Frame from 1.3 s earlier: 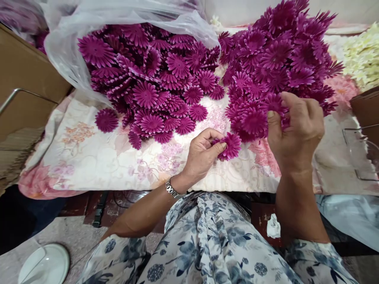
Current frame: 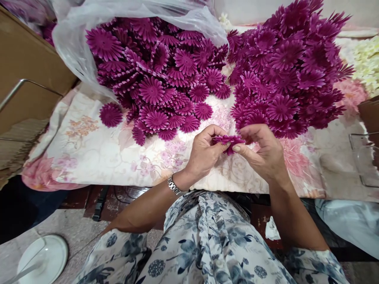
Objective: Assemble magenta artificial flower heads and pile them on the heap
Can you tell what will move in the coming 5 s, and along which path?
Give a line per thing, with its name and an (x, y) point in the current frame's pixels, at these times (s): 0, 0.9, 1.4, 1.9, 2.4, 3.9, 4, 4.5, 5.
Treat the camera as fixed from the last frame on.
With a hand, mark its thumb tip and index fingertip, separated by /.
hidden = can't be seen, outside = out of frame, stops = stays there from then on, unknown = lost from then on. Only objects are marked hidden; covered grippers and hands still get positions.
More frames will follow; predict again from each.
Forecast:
stack of magenta petal layers: (229, 143) (220, 140) (216, 134) (217, 139) (227, 143) (229, 144) (229, 145) (228, 143) (232, 145)
magenta petal layer: hidden (237, 135) (246, 129) hidden hidden hidden hidden hidden hidden
magenta petal layer: hidden hidden hidden (243, 129) (242, 115) stops
left hand: (236, 142)/(226, 140) (224, 135)/(217, 134) (225, 128)/(217, 130) (228, 131)/(219, 134) (233, 138)/(228, 139) (233, 139)/(228, 145) (231, 138)/(226, 144) (233, 138)/(223, 143) (236, 143)/(229, 143)
right hand: (233, 145)/(240, 136) (243, 140)/(242, 138) (253, 128)/(260, 114) (248, 134)/(252, 139) (229, 142)/(236, 140) (236, 142)/(233, 143) (239, 142)/(232, 140) (252, 130)/(264, 110) (241, 142)/(237, 142)

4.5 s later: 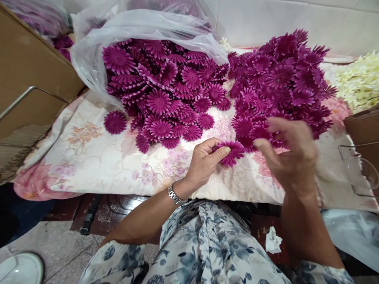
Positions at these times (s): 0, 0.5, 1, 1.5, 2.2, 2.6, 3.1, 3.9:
stack of magenta petal layers: (231, 152) (235, 155) (224, 150) (219, 147) (241, 156) (241, 146) (236, 147) (240, 153)
magenta petal layer: hidden hidden (246, 148) (243, 153) (245, 166) (261, 133) stops
left hand: (236, 148)/(226, 152) (239, 153)/(232, 152) (225, 147)/(218, 148) (219, 143)/(213, 144) (244, 156)/(243, 156) (242, 143)/(233, 143) (235, 143)/(228, 143) (244, 151)/(232, 152)
right hand: (253, 140)/(263, 123) (243, 151)/(239, 151) (250, 152)/(244, 135) (249, 152)/(249, 152) (247, 154)/(263, 169) (289, 109)/(298, 128) (298, 120)/(298, 130) (250, 150)/(249, 151)

